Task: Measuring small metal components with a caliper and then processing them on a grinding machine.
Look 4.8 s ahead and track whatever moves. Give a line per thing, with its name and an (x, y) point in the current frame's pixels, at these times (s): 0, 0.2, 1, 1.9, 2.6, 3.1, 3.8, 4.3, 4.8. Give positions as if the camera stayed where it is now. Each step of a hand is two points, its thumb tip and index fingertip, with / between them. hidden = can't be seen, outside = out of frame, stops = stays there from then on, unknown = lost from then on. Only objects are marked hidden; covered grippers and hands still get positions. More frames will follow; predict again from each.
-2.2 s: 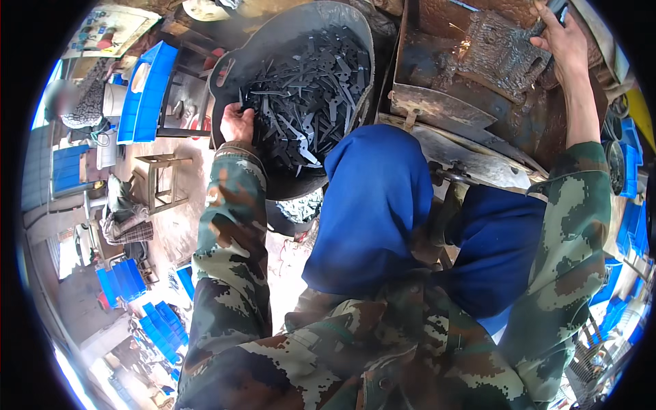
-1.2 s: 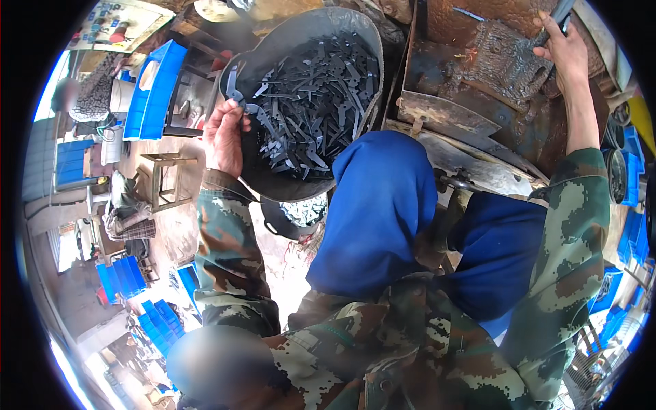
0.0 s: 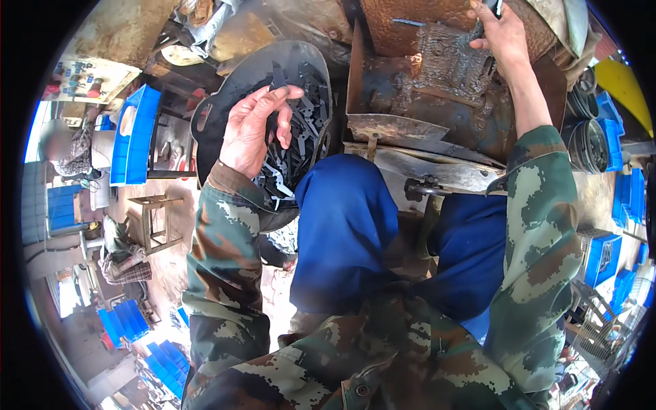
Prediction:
hinged grinding jig with steel lever handle: (462, 56) (462, 57) (462, 56) (469, 64) (466, 63) (466, 63) (465, 57) (469, 120) (459, 151)
bunch of dark metal plier blanks: (277, 92) (310, 63) outside (456, 18) (450, 18) (451, 17) outside outside (428, 62)
bunch of ground metal plier blanks: (498, 10) (497, 12) (493, 10) (499, 13) (497, 13) (498, 12) (494, 16) (483, 129) (484, 137)
left hand: (279, 87)/(298, 93) (299, 64)/(319, 79) (465, 2)/(476, 19) (463, 27)/(458, 36) (459, 27)/(454, 35) (459, 26)/(455, 36) (450, 14)/(447, 19) (422, 14)/(422, 18) (420, 69)/(413, 63)
right hand: (475, 3)/(478, 5) (475, 3)/(477, 5) (472, 2)/(473, 7) (484, 6)/(478, 7) (481, 6)/(477, 7) (482, 8)/(477, 8) (468, 6)/(472, 12) (463, 144)/(464, 125) (478, 151)/(469, 134)

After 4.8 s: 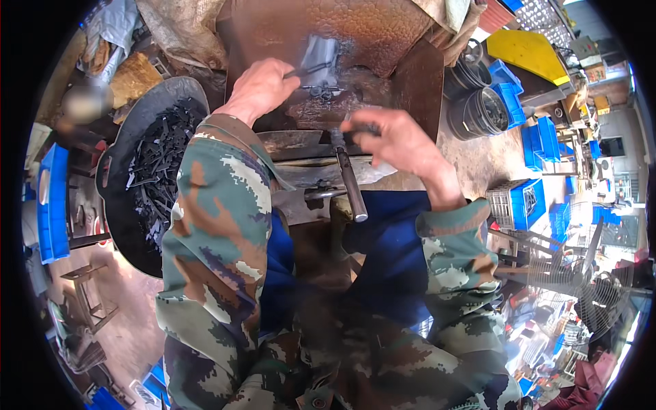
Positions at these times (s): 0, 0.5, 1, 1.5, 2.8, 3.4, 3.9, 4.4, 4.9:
hinged grinding jig with steel lever handle: (339, 150) (339, 150) (339, 150) (339, 150) (339, 150) (348, 146) (357, 77) (350, 54) (341, 59)
bunch of dark metal plier blanks: (301, 72) (299, 54) (304, 59) (308, 82) (274, 63) (275, 57) (305, 19) (301, 22) (182, 127)
bunch of ground metal plier blanks: (361, 128) (369, 70) (378, 72) (387, 79) (403, 114) (367, 182) (408, 27) (389, 1) outside
curved metal plier blank: (316, 88) (318, 88) (362, 62) (360, 73) (399, 111) hidden hidden hidden hidden
curved metal plier blank: hidden hidden hidden (310, 86) (302, 84) (294, 34) stops
left hand: (294, 80)/(287, 76) (299, 63)/(300, 68) (307, 55)/(311, 65) (297, 92)/(302, 94) (272, 68)/(271, 74) (277, 63)/(275, 62) (300, 31)/(300, 33) (299, 31)/(294, 29) (186, 61)/(190, 75)
right hand: (357, 143)/(346, 129) (352, 65)/(347, 65) (361, 56)/(351, 57) (376, 58)/(361, 64) (389, 117)/(385, 114) (365, 184)/(351, 163) (376, 23)/(383, 25) outside/(360, 2) outside/(362, 1)

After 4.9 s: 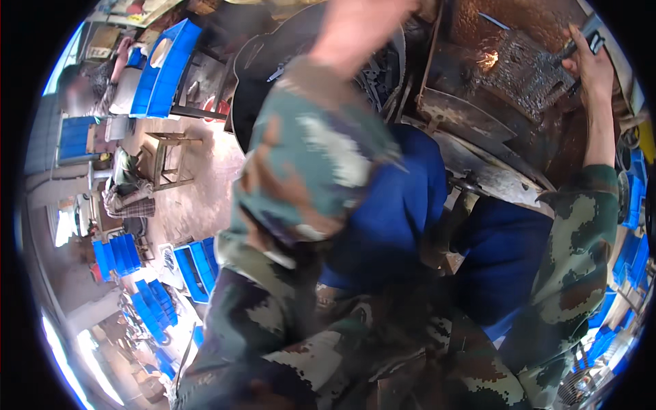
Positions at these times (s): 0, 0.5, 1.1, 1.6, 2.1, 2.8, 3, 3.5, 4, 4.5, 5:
bunch of dark metal plier blanks: (361, 50) (275, 96) (262, 96) (242, 113) (301, 130) (296, 68) (374, 26) (552, 15) (531, 22) (516, 16) (506, 26)
bunch of ground metal plier blanks: (592, 45) (588, 45) (589, 46) (590, 46) (588, 46) (587, 45) (588, 45) (574, 36) (582, 42) (585, 48) hidden
left hand: outside/(398, 4) (287, 103)/(279, 108) (268, 97)/(267, 101) (241, 103)/(250, 97) (293, 144)/(305, 123) (299, 73)/(302, 73) (367, 40)/(374, 39) (546, 13)/(551, 36) (516, 17)/(534, 42) (508, 2)/(524, 21) (503, 3)/(523, 18)
right hand: (569, 28)/(570, 31) (570, 27)/(578, 22) (571, 26)/(580, 21) (573, 25)/(581, 20) (571, 25)/(579, 20) (570, 24)/(572, 29) (571, 24)/(573, 30) (558, 20)/(560, 28) (567, 23)/(568, 30) (569, 25)/(570, 33) (566, 23)/(566, 29)

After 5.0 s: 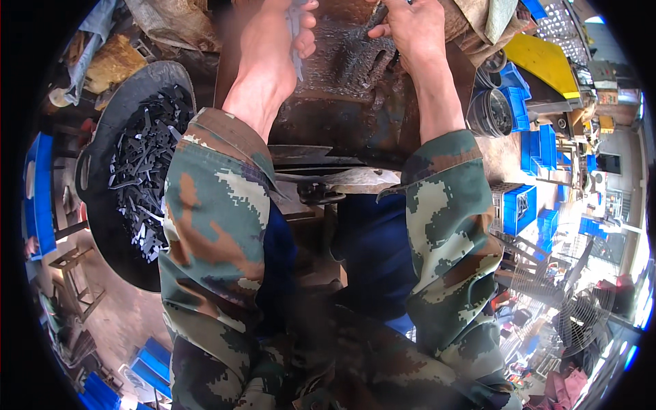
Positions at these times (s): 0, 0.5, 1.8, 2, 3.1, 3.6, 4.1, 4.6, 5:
hinged grinding jig with steel lever handle: (354, 55) (354, 56) (354, 58) (350, 56) (344, 149) (351, 156) stops
bunch of dark metal plier blanks: (295, 26) (297, 16) (291, 9) (290, 8) (315, 65) (320, 37) (339, 41) (323, 63) (321, 67)
bunch of ground metal plier blanks: hidden hidden hidden outside (348, 186) (427, 85) (424, 79) (439, 94) (433, 111)
curved metal plier blank: (299, 18) (299, 18) (299, 18) (299, 18) (299, 18) (346, 80) (399, 65) (401, 81) (415, 85)
left hand: outside/(318, 4) outside/(314, 4) (297, 3)/(305, 10) (306, 1)/(311, 6) (303, 72)/(295, 69) (320, 55)/(317, 59) (342, 52)/(346, 62) (310, 81)/(310, 85) (314, 78)/(310, 68)
right hand: outside outside outside outside (357, 192)/(339, 181) (402, 85)/(393, 83) (404, 62)/(397, 59) (431, 68)/(410, 72) (449, 73)/(431, 72)

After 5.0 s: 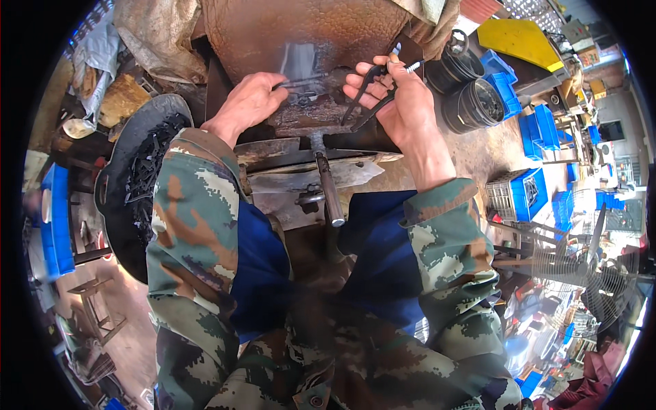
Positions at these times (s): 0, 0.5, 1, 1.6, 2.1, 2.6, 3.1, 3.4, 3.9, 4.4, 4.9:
hinged grinding jig with steel lever handle: (320, 153) (319, 150) (321, 129) (310, 67) stops
bunch of dark metal plier blanks: (290, 83) (252, 70) (248, 47) (250, 36) (254, 34) (264, 35) stops
bunch of ground metal plier blanks: (388, 95) (349, 144) (342, 153) (345, 20) (338, 17) stops
curved metal plier blank: (369, 78) (346, 142) hidden hidden hidden hidden hidden hidden hidden hidden hidden
curved metal plier blank: (297, 91) (277, 91) stops
left hand: (285, 93)/(283, 86) (254, 81)/(251, 89) (249, 63)/(247, 66) (253, 47)/(256, 63) (250, 49)/(253, 56) (254, 53)/(254, 58) (260, 54)/(254, 54) (259, 55)/(251, 53) (260, 56)/(253, 53) (262, 52)/(262, 57) (263, 52)/(260, 53)
right hand: (393, 57)/(377, 61) (341, 150)/(337, 137) (329, 156)/(322, 134) (313, 19)/(322, 21) (314, 14)/(322, 17) (312, 14)/(319, 15) stops

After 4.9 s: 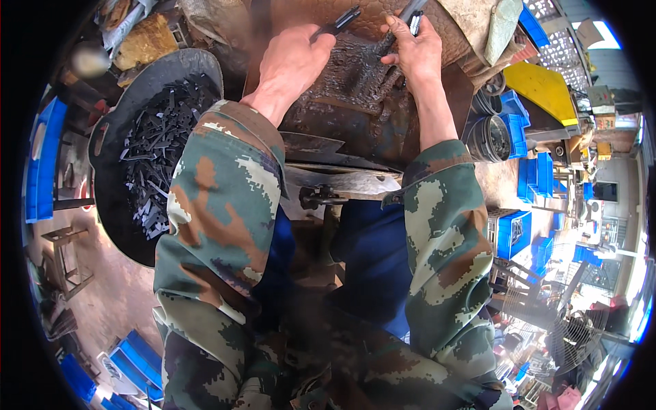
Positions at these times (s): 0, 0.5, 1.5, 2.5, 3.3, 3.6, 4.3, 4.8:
hinged grinding jig with steel lever handle: (366, 70) (366, 69) (366, 69) (364, 69) (366, 143) (362, 164) stops
bunch of dark metal plier blanks: (337, 25) (340, 25) (345, 23) (337, 20) (344, 45) (331, 77) (371, 60) (337, 59)
bunch of ground metal plier blanks: (413, 30) (414, 30) (415, 30) (408, 29) (371, 164) (371, 163) (422, 91) (427, 97)
curved metal plier blank: (357, 94) (357, 94) (357, 94) (357, 94) (357, 94) (357, 94) (419, 86) (422, 100)
left hand: (329, 39)/(320, 37) (327, 39)/(317, 41) (340, 34)/(328, 36) (337, 35)/(326, 32) (340, 58)/(331, 60) (319, 81)/(309, 79) (375, 75)/(373, 86) (326, 66)/(330, 76)

